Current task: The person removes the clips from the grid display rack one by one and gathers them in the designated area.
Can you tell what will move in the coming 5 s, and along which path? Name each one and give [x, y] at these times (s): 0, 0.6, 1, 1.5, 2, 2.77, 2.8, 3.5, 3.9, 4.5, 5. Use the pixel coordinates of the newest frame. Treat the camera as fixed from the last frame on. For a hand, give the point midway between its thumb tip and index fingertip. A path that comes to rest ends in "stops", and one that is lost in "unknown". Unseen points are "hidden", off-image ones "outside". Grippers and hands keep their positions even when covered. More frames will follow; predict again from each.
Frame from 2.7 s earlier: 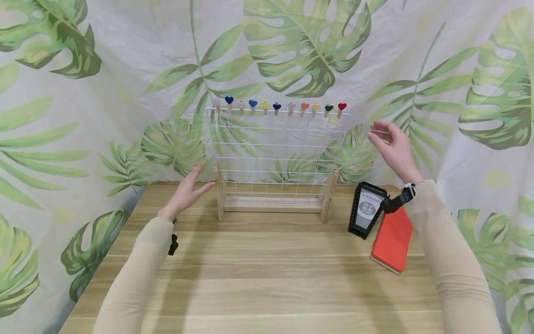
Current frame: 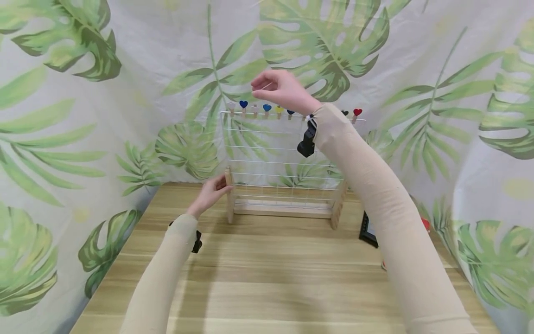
white heart clothespin: [232, 109] [232, 109] [232, 110] [232, 109] [233, 108] [234, 99] [234, 100] [251, 136] [253, 169] [251, 215] [249, 240]
right hand: [243, 92] [225, 100] [221, 106] [221, 104] [221, 103] [224, 93] [225, 93] [240, 132] [243, 164] [241, 210] [240, 233]

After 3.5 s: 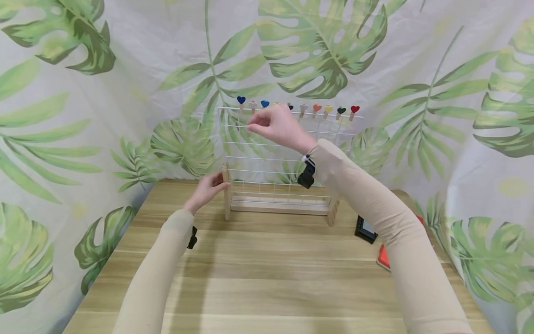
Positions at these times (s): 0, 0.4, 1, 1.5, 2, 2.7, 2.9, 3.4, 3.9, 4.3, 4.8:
white heart clothespin: [249, 133] [251, 166] [248, 212] [247, 237] stops
right hand: [238, 128] [241, 161] [239, 207] [237, 230] [238, 231] [243, 214] [245, 199] [256, 143] [249, 94] [240, 92] [231, 100]

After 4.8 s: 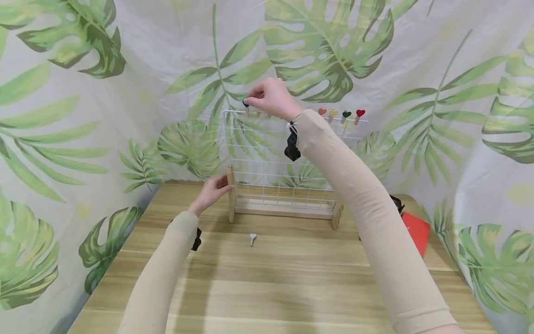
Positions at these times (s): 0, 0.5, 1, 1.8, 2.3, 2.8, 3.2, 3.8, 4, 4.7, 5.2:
dark blue heart clothespin: [246, 106] [246, 106] [244, 102] [260, 125] [268, 175] [270, 209] [269, 226] [265, 238] stops
right hand: [236, 103] [235, 105] [233, 97] [250, 122] [258, 169] [259, 203] [259, 220] [256, 231] [255, 232] [253, 233] [258, 223]

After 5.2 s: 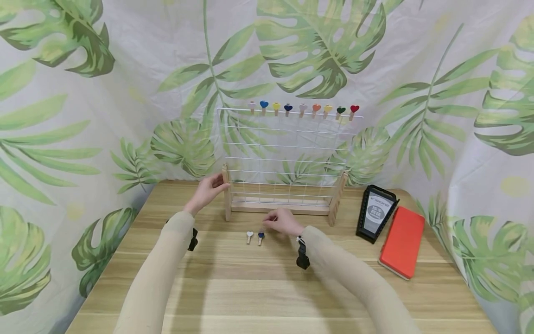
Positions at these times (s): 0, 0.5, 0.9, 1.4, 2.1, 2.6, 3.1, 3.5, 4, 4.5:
pale pink heart clothespin: [252, 107] [252, 107] [252, 107] [253, 106] [252, 108] [250, 101] [255, 121] [264, 157] [270, 211] [271, 236]
right hand: [254, 221] [255, 160] [257, 106] [243, 102] [241, 105] [240, 98] [246, 117] [256, 153] [260, 206] [261, 228]

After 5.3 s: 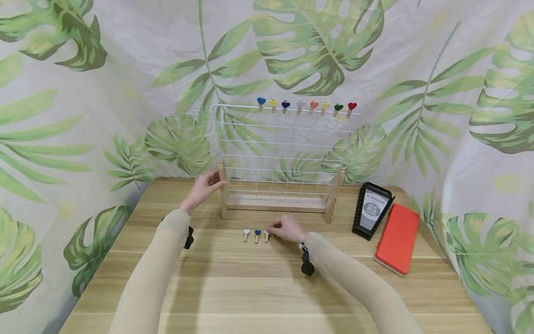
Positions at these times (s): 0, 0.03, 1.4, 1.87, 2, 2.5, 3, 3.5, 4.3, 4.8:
light blue heart clothespin: [261, 103] [261, 103] [261, 103] [261, 103] [261, 103] [260, 106] [261, 105] [258, 113] [273, 181] [278, 222]
right hand: [257, 229] [257, 229] [259, 133] [256, 95] [255, 95] [249, 101] [250, 100] [247, 109] [264, 176] [267, 215]

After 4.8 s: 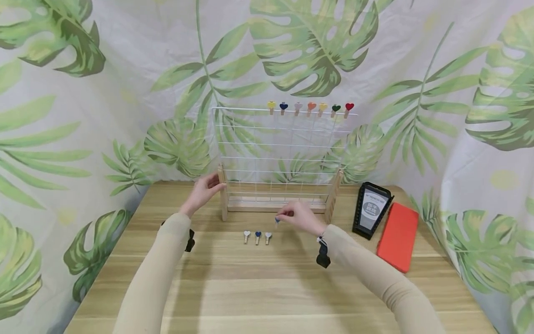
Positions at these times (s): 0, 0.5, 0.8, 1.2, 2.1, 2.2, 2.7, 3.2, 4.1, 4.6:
light blue heart clothespin: [277, 223] [279, 237] stops
yellow heart clothespin: [272, 107] [272, 107] [272, 107] [272, 107] [272, 107] [272, 107] [271, 107] [272, 108] [272, 98] [286, 111]
right hand: [266, 217] [270, 230] [270, 231] [268, 231] [271, 108] [269, 100] [261, 105] [259, 105] [262, 93] [280, 109]

